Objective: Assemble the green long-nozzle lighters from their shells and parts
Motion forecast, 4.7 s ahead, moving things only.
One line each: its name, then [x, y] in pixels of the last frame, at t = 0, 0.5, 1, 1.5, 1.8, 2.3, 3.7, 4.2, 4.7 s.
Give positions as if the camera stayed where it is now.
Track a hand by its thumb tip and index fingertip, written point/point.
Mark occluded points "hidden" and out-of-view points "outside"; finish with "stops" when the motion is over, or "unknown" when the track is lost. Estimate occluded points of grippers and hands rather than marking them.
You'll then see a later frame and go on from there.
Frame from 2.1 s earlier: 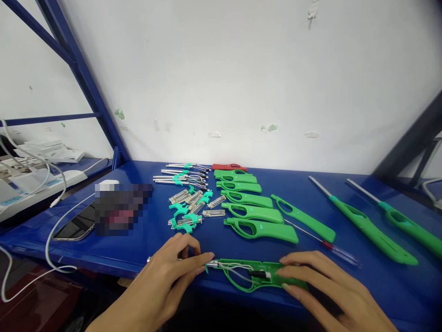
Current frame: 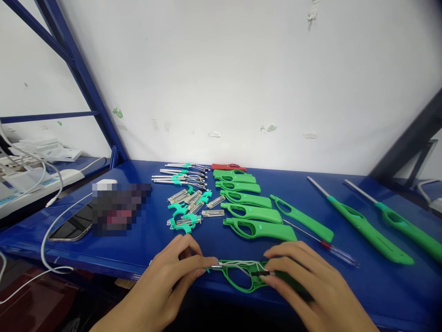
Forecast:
black piezo igniter with white wires: [263, 273] [264, 274] [256, 276] [254, 269] [253, 264] [253, 275] [254, 275] [259, 273] [260, 276]
right hand: [266, 275]/[265, 275] [265, 277]/[266, 279] [257, 273]/[259, 284] [255, 258]/[260, 278] [254, 254]/[262, 275] [254, 272]/[260, 288] [255, 277]/[249, 277] [265, 275]/[257, 272] [272, 277]/[261, 281]

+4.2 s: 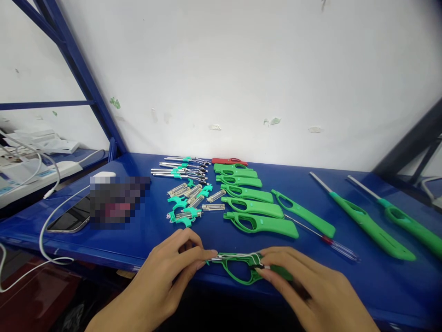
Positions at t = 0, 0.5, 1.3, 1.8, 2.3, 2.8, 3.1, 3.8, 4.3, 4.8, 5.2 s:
open green lighter shell with metal nozzle: [247, 267] [248, 267] [250, 258] [251, 258] [255, 259] [258, 261] [258, 261] [259, 262] [258, 260] stops
black piezo igniter with white wires: [260, 267] [261, 270] [263, 261] [262, 261] [263, 260] [265, 262] [265, 264] stops
teal plastic trigger: [180, 219] [180, 219] [184, 217] [189, 214] [248, 259] [255, 262] stops
left hand: [196, 256]/[220, 252] [196, 258]/[220, 251] [195, 211]/[197, 203] [201, 213]/[204, 207] [222, 258]/[252, 257] [234, 257]/[255, 261] [245, 258]/[257, 261] [231, 254]/[253, 256] [231, 253]/[251, 256] [228, 254]/[250, 258] [224, 253]/[249, 259]
right hand: [265, 269]/[257, 266] [273, 271]/[261, 274] [277, 262]/[263, 264] [276, 262]/[264, 264] [275, 261]/[263, 262] [273, 263]/[264, 265] [275, 263]/[264, 265] [278, 258]/[266, 260] [266, 252]/[261, 259] [269, 246]/[263, 259] [259, 246]/[264, 260]

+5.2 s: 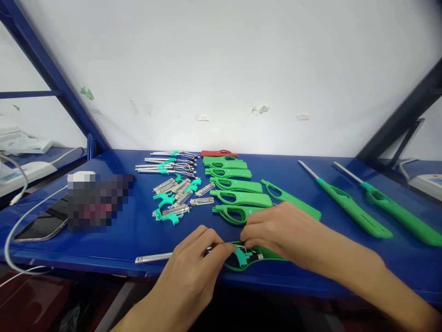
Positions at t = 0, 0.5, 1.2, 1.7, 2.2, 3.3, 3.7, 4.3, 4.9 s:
left hand: [212, 248]/[238, 252] [212, 248]/[236, 249] [219, 244]/[237, 245] [217, 242]/[237, 239] [214, 244]/[238, 239] [233, 257]/[242, 248] [234, 256]/[242, 251] [235, 260]/[246, 244] [234, 260]/[244, 251]
right hand: [248, 238]/[253, 251] [255, 237]/[247, 244] [245, 237]/[247, 239] [262, 249]/[256, 248] [264, 249]/[255, 249] [264, 259]/[256, 260] [262, 268]/[258, 265] [267, 256]/[253, 246] [251, 246]/[242, 254]

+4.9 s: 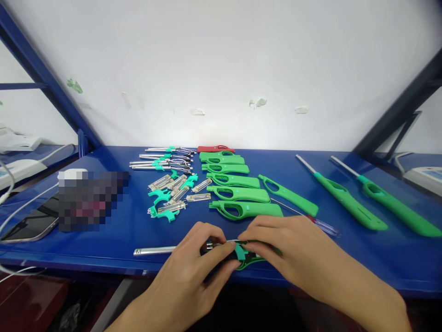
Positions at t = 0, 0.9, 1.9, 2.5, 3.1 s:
left hand: [230, 256]/[241, 247] [229, 256]/[239, 247] [210, 243]/[226, 240] [203, 245]/[221, 252] [203, 262]/[226, 250]
right hand: [248, 242]/[239, 249] [251, 245]/[244, 256] [249, 271]/[232, 246] [255, 261]/[235, 253] [253, 262]/[236, 256]

